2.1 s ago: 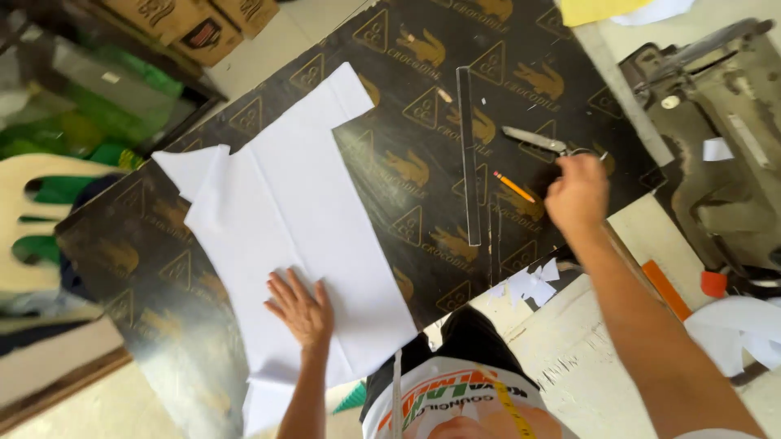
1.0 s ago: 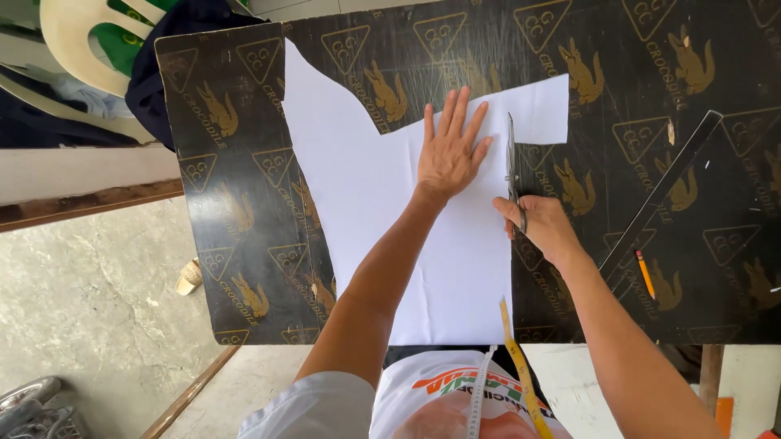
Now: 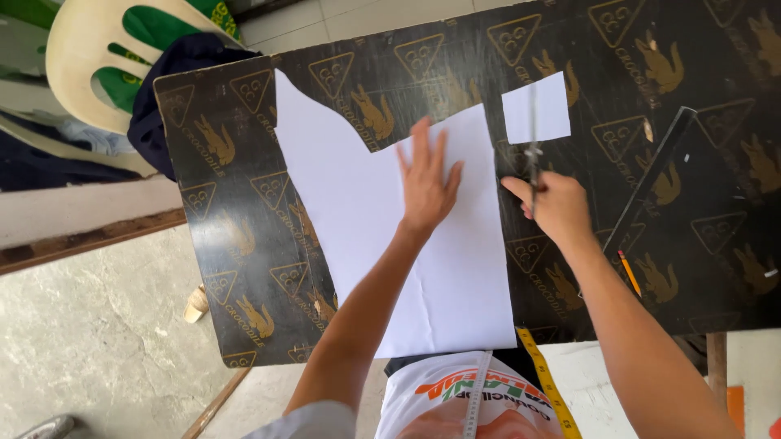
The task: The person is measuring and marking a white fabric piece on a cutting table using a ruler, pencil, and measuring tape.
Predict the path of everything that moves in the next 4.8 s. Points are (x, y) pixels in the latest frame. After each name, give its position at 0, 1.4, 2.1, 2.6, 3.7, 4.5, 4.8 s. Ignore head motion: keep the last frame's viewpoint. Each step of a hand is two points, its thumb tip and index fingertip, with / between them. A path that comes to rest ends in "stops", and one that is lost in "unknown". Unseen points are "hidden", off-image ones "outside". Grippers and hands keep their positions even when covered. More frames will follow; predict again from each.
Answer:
large white fabric piece: (415, 232) (376, 220) (412, 250) (449, 257) (451, 268) stops
metal tailor scissors: (533, 152) (758, 287) stops
orange pencil: (630, 273) (493, 229) (644, 323) (689, 306) (572, 345) (640, 357) (609, 326)
long black ruler: (647, 185) (647, 185) (647, 185) (647, 185) (569, 335) (574, 337) (577, 341)
left hand: (460, 161)/(444, 128) (329, 314)/(300, 295) (429, 289)/(425, 265) (547, 256)/(532, 221) (581, 327)/(578, 294) (574, 324)/(571, 287) (573, 323)/(570, 286)
right hand: (504, 182)/(526, 206) (507, 240)/(497, 210) (608, 321)/(638, 325) (654, 308)/(683, 313) (568, 356)/(566, 363) (617, 353)/(610, 344) (600, 325)/(598, 312)

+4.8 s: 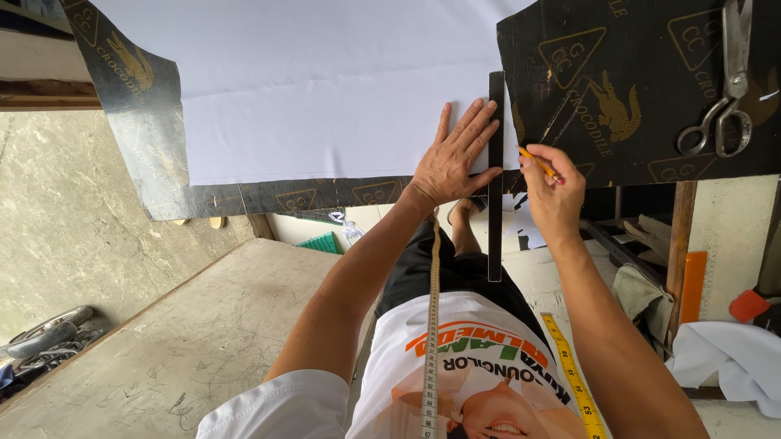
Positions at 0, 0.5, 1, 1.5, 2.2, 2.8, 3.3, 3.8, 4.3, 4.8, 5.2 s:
orange pencil: (541, 165) (523, 114) (526, 172) (566, 213) (624, 272) (453, 275) hidden hidden hidden hidden outside
long black ruler: (495, 177) (494, 178) (495, 177) (495, 180) (645, 85) stops
yellow and white measuring tape: (432, 335) (432, 335) (432, 335) (432, 335) (403, 390) (289, 356) (334, 309) (372, 271) (411, 292) (410, 296) (445, 309)
left hand: (505, 170)/(501, 120) (502, 171)/(498, 122) (501, 171)/(499, 120) (505, 172)/(502, 119) (428, 228)/(409, 248) (409, 255)/(419, 232) (455, 200)/(462, 174) (482, 169)/(474, 182) (481, 170)/(475, 182) (470, 204)/(451, 207) (439, 238)/(438, 219)
right hand: (526, 159)/(528, 146) (511, 113)/(511, 98) (512, 165)/(506, 155) (498, 233)/(490, 244) (619, 221)/(600, 211) (468, 209)/(453, 201) (423, 207)/(424, 239) (515, 212)/(517, 197) (490, 197)/(501, 165) (559, 193)/(574, 171) (670, 115)/(702, 85)

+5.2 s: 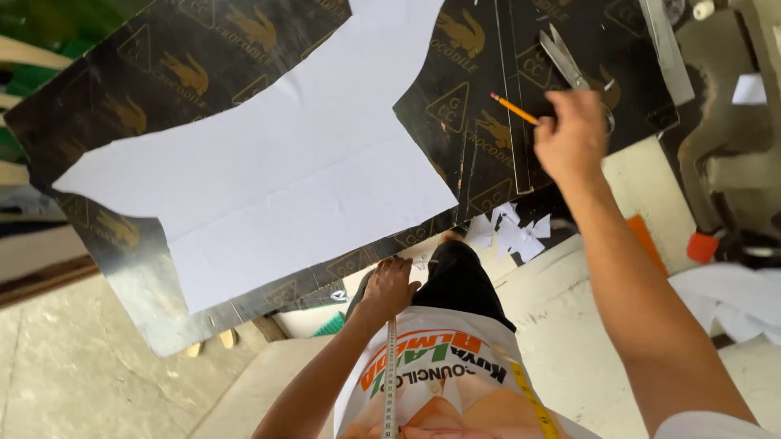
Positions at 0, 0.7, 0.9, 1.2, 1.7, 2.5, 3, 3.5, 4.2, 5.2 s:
metal tailor scissors: (578, 83) (483, 261) (465, 243) (461, 237) (456, 234) (440, 216) (429, 201) (425, 196) (438, 204) (420, 190)
left hand: (416, 286)/(409, 270) (409, 184)/(377, 143) (412, 191)/(379, 148) stops
right hand: (543, 127)/(550, 100) (488, 293)/(505, 311) (466, 272)/(487, 285) (461, 269)/(485, 279) (458, 270)/(481, 280) (441, 250)/(470, 261) (433, 235)/(458, 248) (427, 229)/(457, 240) (441, 244)/(477, 249) (426, 227)/(462, 236)

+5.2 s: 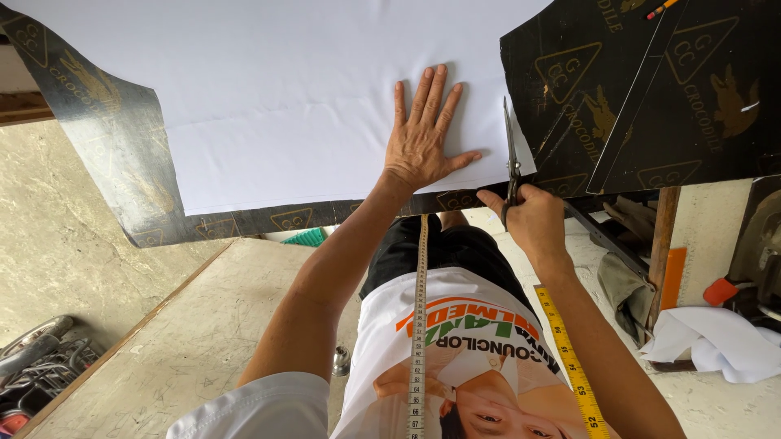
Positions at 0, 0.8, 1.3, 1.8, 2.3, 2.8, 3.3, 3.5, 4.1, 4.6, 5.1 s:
metal tailor scissors: (512, 167) (583, 115) (628, 86) (628, 86) (628, 86) (628, 86) (628, 86) (623, 60) (613, 68) stops
orange pencil: (663, 9) (663, 9) (663, 9) (695, 40) (675, 108) (659, 163) (646, 206) (634, 237) hidden hidden hidden
long black ruler: (635, 95) (635, 95) (635, 95) (635, 95) (635, 95) (635, 95) (647, 81) (689, 129) (499, 168) (497, 178) (497, 182)
yellow and white measuring tape: (419, 323) (419, 323) (419, 323) (419, 323) (528, 338) (486, 314) (459, 342) stops
left hand: (484, 154)/(461, 83) (484, 151)/(460, 77) (517, 125)/(519, 89) (518, 211)/(512, 191) (508, 286)/(515, 262) (500, 212)/(506, 204) (602, 126)/(612, 67) (627, 121)/(641, 53) (506, 155)/(492, 165) (501, 163)/(494, 104) (496, 165)/(492, 107)
right hand: (480, 196)/(517, 219) (540, 156)/(563, 174) (621, 96)/(638, 82) (692, 50)/(697, 52) (513, 211)/(521, 240) (563, 188)/(570, 189) (622, 195)/(643, 201) (631, 240)/(647, 223) (495, 259)/(495, 253) (494, 251)/(496, 260) (516, 241)/(510, 246)

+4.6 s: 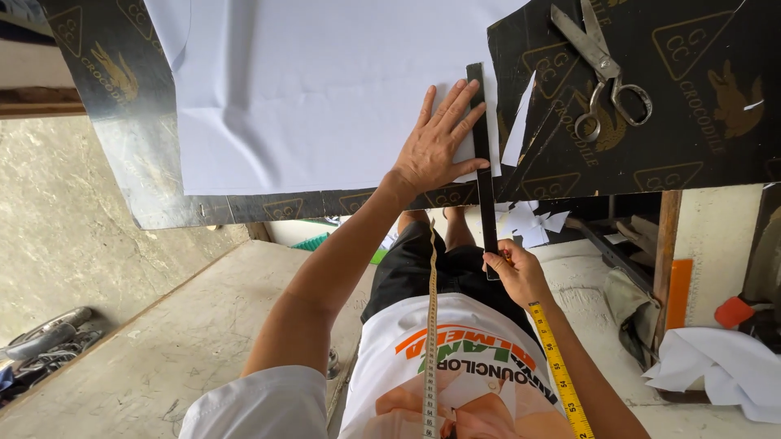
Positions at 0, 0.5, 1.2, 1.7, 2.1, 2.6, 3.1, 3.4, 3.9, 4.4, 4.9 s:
orange pencil: hidden hidden (503, 105) (510, 230) (580, 160) (585, 193) (491, 251) (523, 224) (506, 229) (506, 205) (499, 199)
long black ruler: (483, 173) (481, 177) (472, 174) (471, 176) (629, 61) (717, 90) stops
yellow and white measuring tape: (432, 329) (432, 329) (432, 329) (432, 329) (432, 329) (424, 309) (440, 232) (382, 305) (445, 276) (485, 301) (498, 300)
left hand: (493, 162)/(486, 103) (489, 165)/(484, 105) (489, 166)/(485, 102) (488, 167)/(485, 102) (461, 216)/(438, 218) (468, 240)/(468, 236) (448, 260)/(448, 256) (456, 236)/(469, 228) (484, 164)/(480, 169) (487, 178)/(485, 149) (485, 177)/(489, 149)
right hand: (487, 255)/(489, 265) (509, 245)/(503, 250) (509, 115)/(510, 105) (518, 242)/(518, 241) (596, 174)/(589, 174) (577, 199)/(570, 213) (467, 245)/(453, 249) (488, 225)/(468, 217) (486, 229)/(473, 245) (493, 208)/(489, 214) (494, 210)/(502, 211)

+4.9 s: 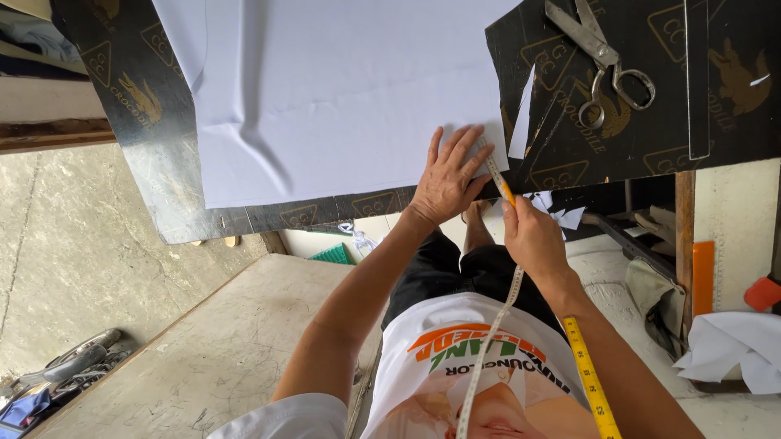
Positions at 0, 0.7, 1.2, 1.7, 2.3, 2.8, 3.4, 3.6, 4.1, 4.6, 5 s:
orange pencil: (508, 195) (558, 192) (509, 189) (515, 184) (515, 194) (515, 194) (516, 195) (515, 195) (535, 204) (571, 149) (550, 128)
yellow and white measuring tape: (512, 293) (481, 281) (483, 281) (486, 283) (482, 280) (479, 278) (480, 278) (480, 277) (477, 274) (472, 271) (470, 267)
left hand: (492, 174)/(494, 147) (479, 216)/(482, 216) (484, 144)/(490, 119) (502, 177)/(493, 141) (503, 182)/(498, 153) stops
right hand: (503, 206)/(512, 206) (544, 200)/(533, 194) (499, 201)/(487, 212) (502, 197)/(490, 207) (504, 206)/(491, 211) (503, 206)/(490, 210) (505, 207)/(493, 211) (503, 206)/(494, 211) (528, 211)/(529, 199) (566, 161)/(563, 135) (552, 120)/(540, 115)

